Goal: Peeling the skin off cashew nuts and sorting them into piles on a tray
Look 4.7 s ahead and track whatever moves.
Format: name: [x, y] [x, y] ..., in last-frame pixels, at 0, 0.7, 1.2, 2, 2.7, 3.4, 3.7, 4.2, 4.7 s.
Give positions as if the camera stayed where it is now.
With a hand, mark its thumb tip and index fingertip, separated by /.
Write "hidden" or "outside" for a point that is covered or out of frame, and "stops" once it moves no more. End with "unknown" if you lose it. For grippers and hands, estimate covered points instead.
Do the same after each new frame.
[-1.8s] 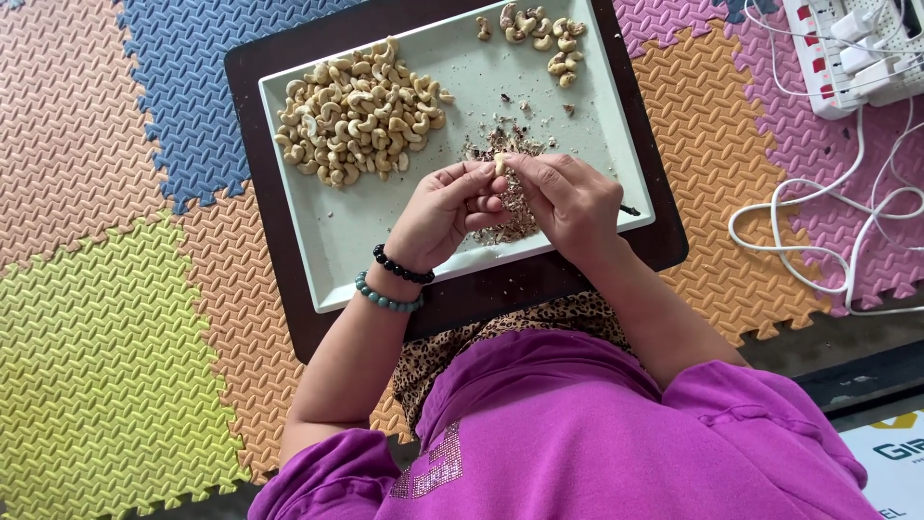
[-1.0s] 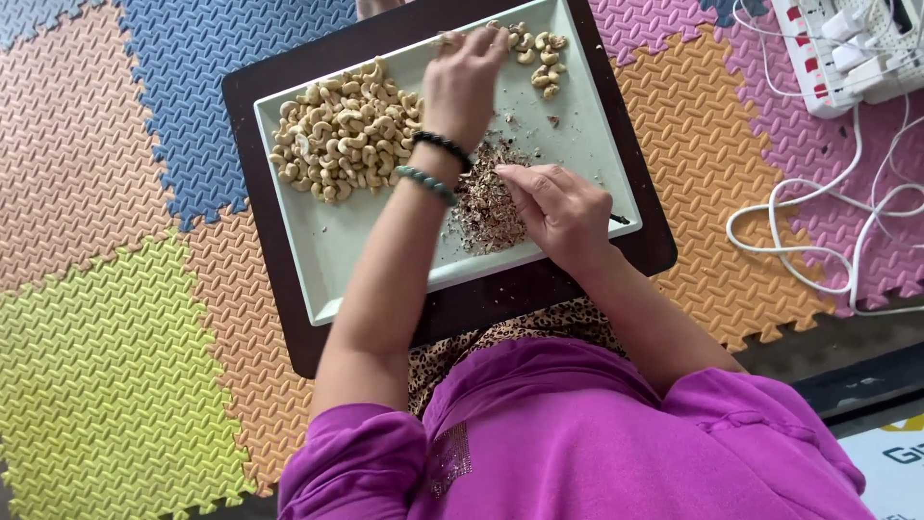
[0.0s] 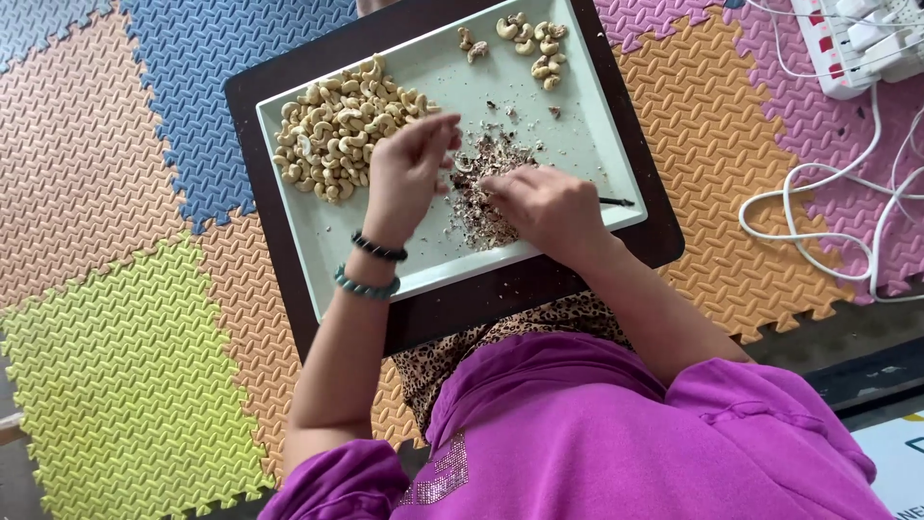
left hand: [443, 132]/[456, 118] [480, 177]/[483, 155] [482, 181]/[483, 160] [486, 190]/[485, 171] [477, 174]/[478, 150] [492, 188]/[490, 162] stops
right hand: [497, 193]/[494, 183] [505, 180]/[498, 164] [503, 184]/[495, 176] [503, 186]/[497, 182] [512, 173]/[505, 158] [504, 182]/[495, 165] stops

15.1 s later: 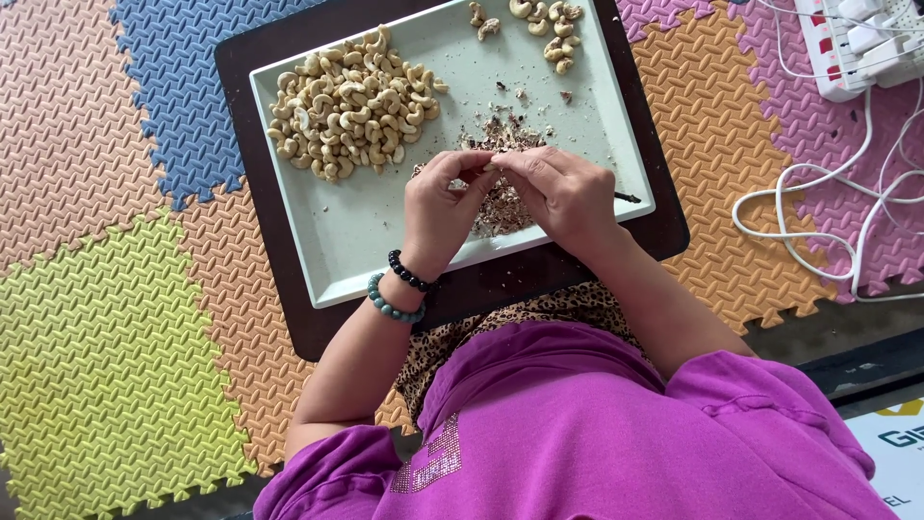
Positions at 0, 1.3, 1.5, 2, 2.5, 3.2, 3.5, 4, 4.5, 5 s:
left hand: [498, 170]/[491, 157] [492, 169]/[484, 135] [492, 170]/[485, 138] [495, 169]/[490, 139] stops

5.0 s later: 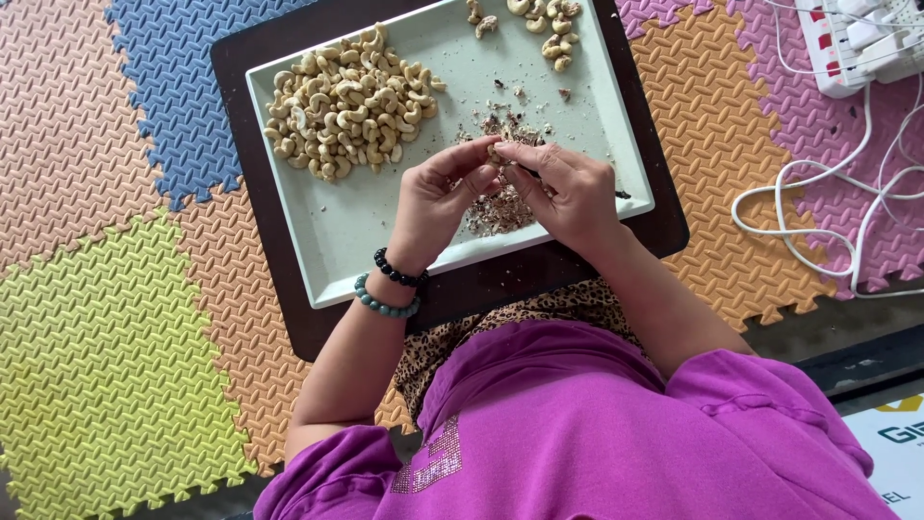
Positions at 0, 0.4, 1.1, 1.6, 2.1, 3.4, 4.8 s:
left hand: [491, 169]/[491, 137] [488, 171]/[492, 149] [481, 165]/[491, 148] [477, 157]/[486, 132] [479, 158]/[492, 138] [487, 169]/[484, 139] [485, 163]/[491, 143]

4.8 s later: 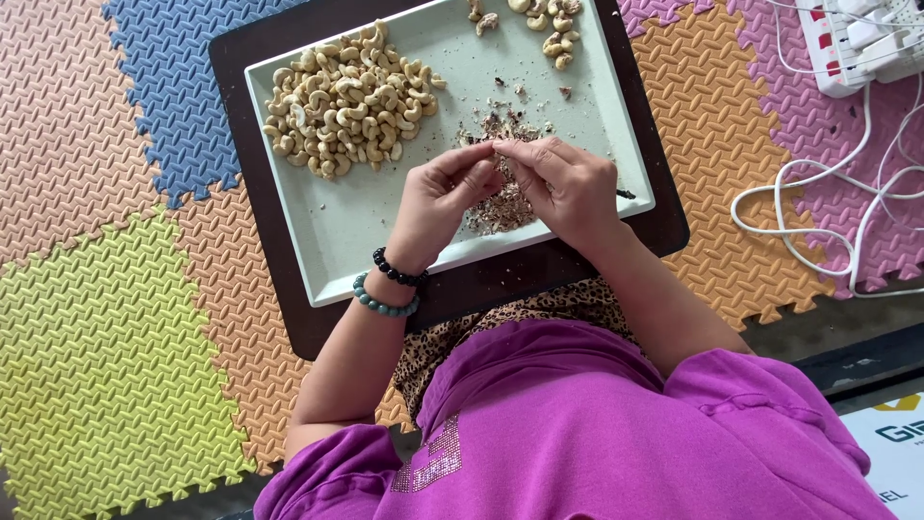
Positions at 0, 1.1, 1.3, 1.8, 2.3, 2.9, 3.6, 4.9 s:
left hand: [485, 164]/[490, 144] [490, 168]/[482, 127] [493, 170]/[485, 130] [495, 168]/[487, 122] [493, 168]/[490, 128] [490, 175]/[489, 136] [491, 169]/[490, 138] [494, 169]/[488, 131]

